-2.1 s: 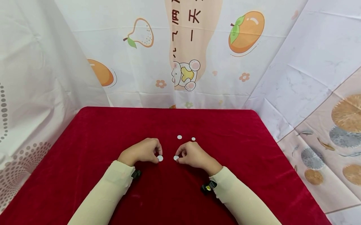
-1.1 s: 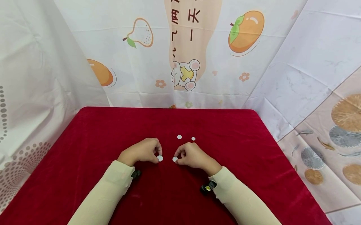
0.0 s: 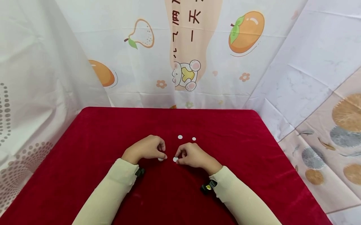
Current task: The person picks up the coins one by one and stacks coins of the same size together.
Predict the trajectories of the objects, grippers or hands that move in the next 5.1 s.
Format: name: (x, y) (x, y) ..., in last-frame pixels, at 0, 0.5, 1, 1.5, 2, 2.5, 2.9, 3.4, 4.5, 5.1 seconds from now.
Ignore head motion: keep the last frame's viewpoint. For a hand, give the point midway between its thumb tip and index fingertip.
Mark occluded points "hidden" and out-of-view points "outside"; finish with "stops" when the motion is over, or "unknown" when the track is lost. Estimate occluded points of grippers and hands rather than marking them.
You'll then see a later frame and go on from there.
left hand: (162, 157) (165, 143) (170, 131) (174, 132) (175, 134) (177, 137) (176, 139) (176, 142) stops

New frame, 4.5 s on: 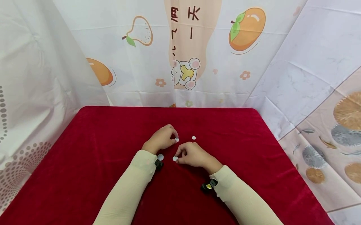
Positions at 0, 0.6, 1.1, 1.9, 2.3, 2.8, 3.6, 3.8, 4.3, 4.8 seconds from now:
medium silver coin: (177, 140) (177, 141) (177, 142) (173, 142) (172, 141) (173, 145) (174, 151) (174, 151) (173, 156) (174, 157)
left hand: (175, 141) (175, 142) (175, 144) (170, 143) (170, 143) (171, 147) (172, 152) (172, 154) (170, 158) (172, 161)

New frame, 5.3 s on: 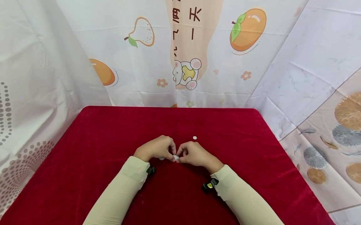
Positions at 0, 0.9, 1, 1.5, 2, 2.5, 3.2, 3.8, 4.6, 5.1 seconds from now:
right hand: (175, 161) (177, 159) (177, 159) (177, 159) (176, 160) (177, 158) (184, 151) (190, 147) (196, 146) (197, 149)

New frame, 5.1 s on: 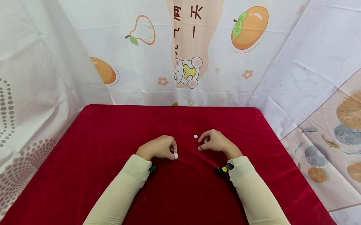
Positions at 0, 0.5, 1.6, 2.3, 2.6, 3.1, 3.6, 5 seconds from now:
small silver coin: (200, 149) (200, 148) (199, 149) (194, 153) (192, 156) stops
right hand: (198, 148) (200, 151) (199, 152) (194, 155) (192, 158) stops

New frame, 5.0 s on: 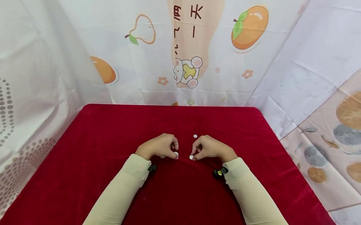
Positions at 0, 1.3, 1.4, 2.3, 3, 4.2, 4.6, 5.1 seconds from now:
small silver coin: (195, 136) (195, 136) (195, 136) hidden (195, 136) (187, 135) (188, 139) (190, 146)
left hand: (175, 156) (188, 141) (189, 140) (200, 137) (193, 137) (185, 138) (186, 142) (188, 149)

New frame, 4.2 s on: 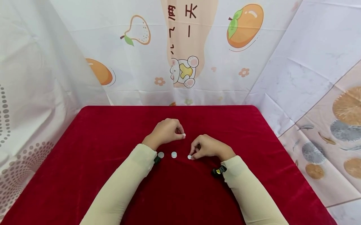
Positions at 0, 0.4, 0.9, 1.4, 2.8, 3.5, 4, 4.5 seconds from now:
small silver coin: (184, 135) (185, 139) (187, 146) (189, 154) stops
left hand: (182, 137) (183, 141) (186, 148) (188, 157) (188, 160) stops

